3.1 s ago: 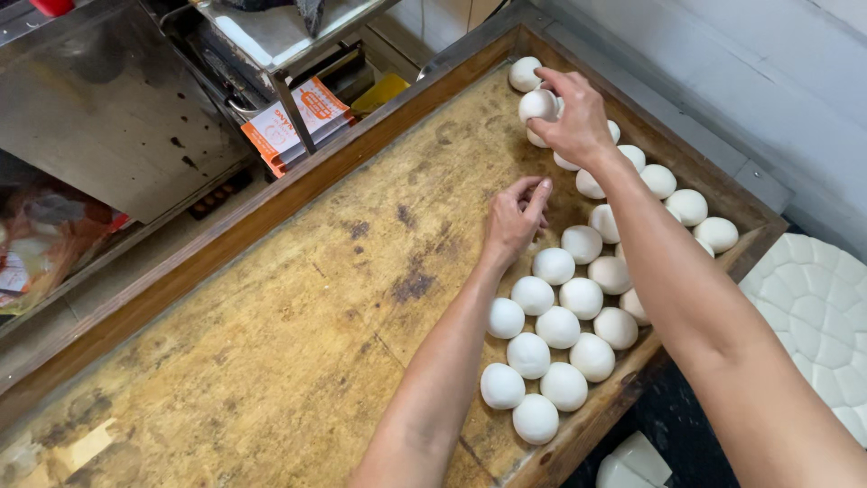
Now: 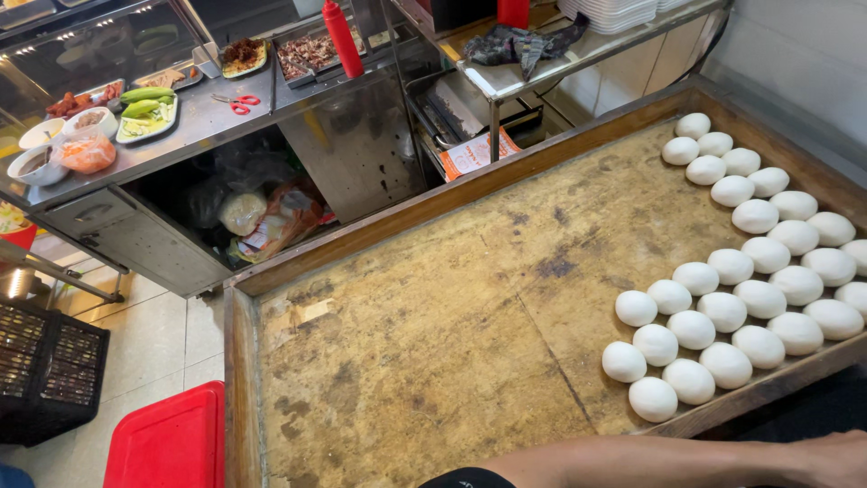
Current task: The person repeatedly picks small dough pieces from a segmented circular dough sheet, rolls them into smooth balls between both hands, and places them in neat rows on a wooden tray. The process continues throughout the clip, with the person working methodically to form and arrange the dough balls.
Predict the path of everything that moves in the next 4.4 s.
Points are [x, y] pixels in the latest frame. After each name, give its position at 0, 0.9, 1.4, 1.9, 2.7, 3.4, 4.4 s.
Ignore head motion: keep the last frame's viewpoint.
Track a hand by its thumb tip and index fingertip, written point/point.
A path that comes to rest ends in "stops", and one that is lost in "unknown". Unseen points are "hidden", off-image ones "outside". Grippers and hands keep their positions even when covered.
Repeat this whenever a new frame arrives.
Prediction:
white dough ball: hidden hidden outside outside outside [663, 120] [664, 105]
left hand: outside outside outside outside [808, 301]/[813, 298] [644, 175]/[651, 175] outside/[822, 472]

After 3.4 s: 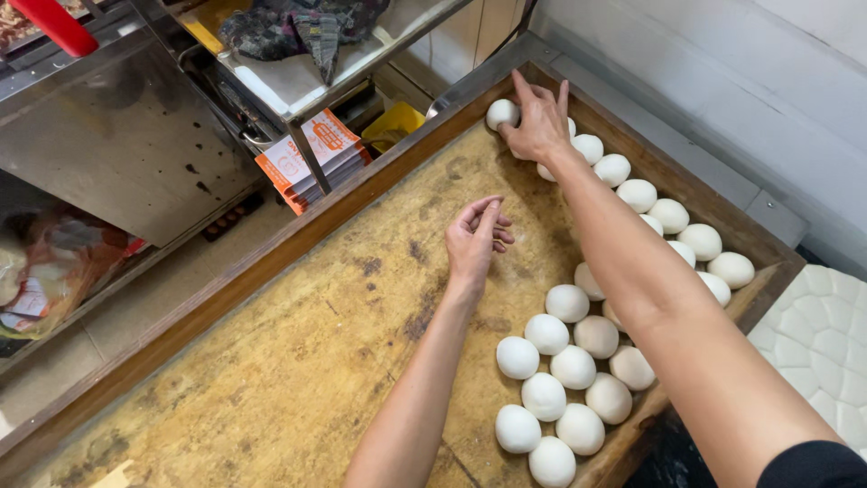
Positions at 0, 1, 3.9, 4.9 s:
white dough ball: hidden [651, 442] outside outside
left hand: [497, 205]/[504, 199] outside outside/[758, 463] outside
right hand: [507, 128]/[524, 68] outside [744, 467]/[752, 477] outside

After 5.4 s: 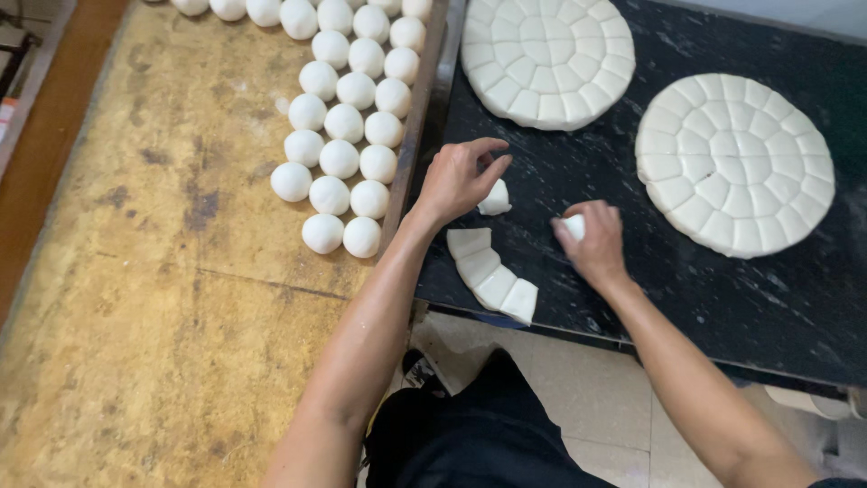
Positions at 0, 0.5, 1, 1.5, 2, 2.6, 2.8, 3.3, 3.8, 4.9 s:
white dough ball: [573, 226] [574, 209] [331, 46] [315, 53] stops
white dough ball: [494, 198] [494, 198] [494, 198] [494, 198] [493, 215] [598, 184] [558, 217] [560, 198] [574, 181] [566, 178]
left hand: [508, 161]/[505, 144] [389, 91]/[394, 81] [294, 100]/[275, 87] [339, 75]/[332, 55] [483, 101]/[486, 96] [554, 144]/[548, 131] [550, 141]/[545, 129] [551, 140]/[548, 127] [551, 143]/[549, 129] [538, 134]/[534, 121]
right hand: [555, 222]/[568, 214] [555, 228]/[574, 194] [295, 65]/[276, 8] [399, 27]/outside [481, 224]/[473, 202] [575, 169]/[593, 171] [545, 211]/[557, 208] [541, 191]/[557, 189] [550, 174]/[571, 170] [543, 167]/[559, 167]

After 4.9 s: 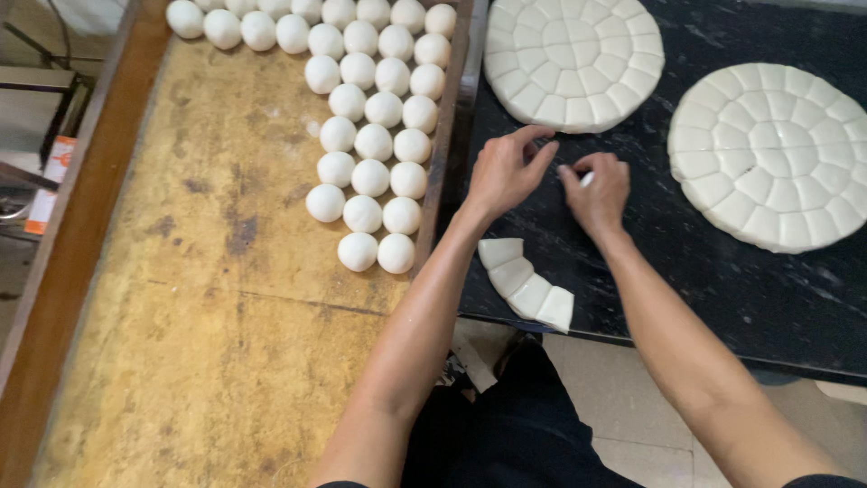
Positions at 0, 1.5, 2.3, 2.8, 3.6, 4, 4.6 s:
white dough ball: [587, 179] [558, 155] [293, 62] stops
white dough ball: [500, 252] [500, 252] [500, 252] [489, 229] [619, 152] [613, 178] [627, 179]
white dough ball: [511, 277] [511, 277] [511, 277] [511, 277] [533, 245] [544, 237] [544, 237]
segmented dough strip: [534, 297] [534, 297] [534, 297] [534, 297] [551, 276] stops
left hand: [557, 145]/[551, 130] [340, 99]/[351, 92] [298, 124]/[277, 123] unknown
right hand: [562, 170]/[579, 169] [541, 176]/[546, 139] unknown

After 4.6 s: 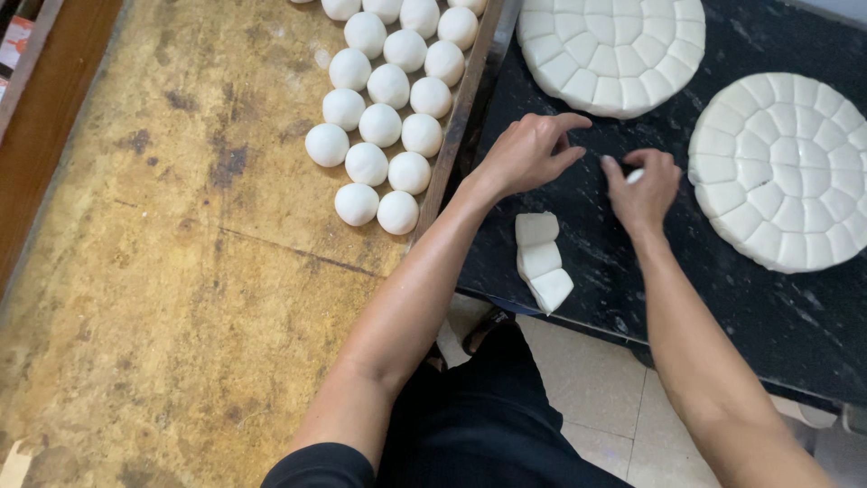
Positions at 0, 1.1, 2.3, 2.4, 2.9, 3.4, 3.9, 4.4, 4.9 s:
white dough ball: [634, 176] [631, 163] [612, 165] [596, 190] [622, 177] [483, 31] [314, 15] [324, 24] [324, 24]
white dough ball: [536, 228] [536, 228] [536, 228] [536, 228] [536, 228] [536, 228] [536, 228] [528, 216] [649, 164]
left hand: [577, 151]/[582, 119] [587, 148]/[595, 124] [580, 140]/[586, 115] [572, 135]/[578, 110] [534, 57]/[520, 13] [349, 37]/[314, 17] [268, 73]/[250, 55] [443, 6]/outside [610, 182]/[599, 152]
right hand: [605, 165]/[625, 167] [611, 148]/[629, 151] [597, 154]/[612, 155] [585, 181]/[600, 177] [598, 169]/[620, 158] [459, 61]/outside [300, 21]/outside [516, 195]/[528, 180] [644, 160]/[667, 129]

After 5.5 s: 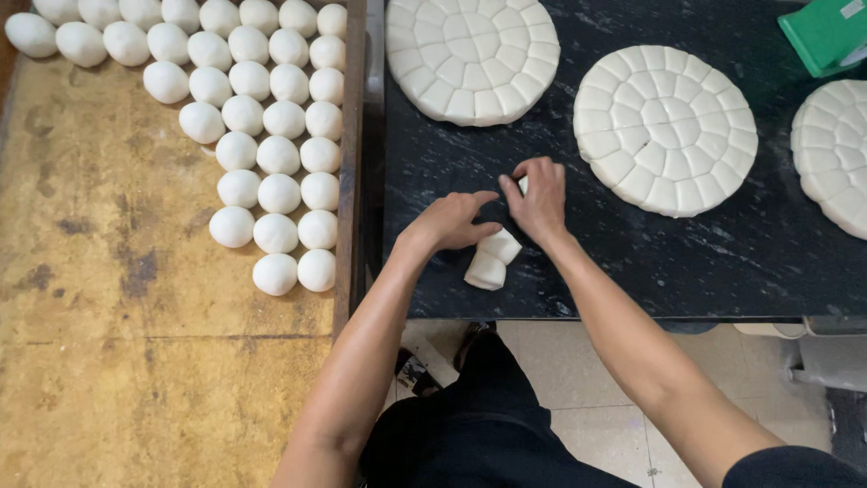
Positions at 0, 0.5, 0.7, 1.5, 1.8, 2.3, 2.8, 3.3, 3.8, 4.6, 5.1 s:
white dough ball: [524, 186] [541, 169] [542, 230] [546, 163] [516, 207] [513, 193] [507, 177] [508, 167] [524, 162] [103, 70] [71, 86]
left hand: [497, 231]/[492, 193] [486, 202]/[482, 169] [476, 200]/[475, 164] [471, 186]/[471, 152] [470, 183]/[469, 149] [469, 180]/[468, 148] [468, 178]/[467, 146] [468, 173]/[465, 148] [445, 149]/[439, 135] [162, 142]/[141, 125] [180, 127]/[157, 104]
right hand: [510, 185]/[522, 178] [516, 165]/[534, 162] [524, 222]/[533, 213] [518, 157]/[533, 154] [499, 203]/[508, 194] [496, 190]/[506, 183] [487, 179]/[501, 171] [491, 168]/[502, 162] [506, 155]/[519, 147] [123, 90]/[68, 33] [165, 62]/[131, 7]

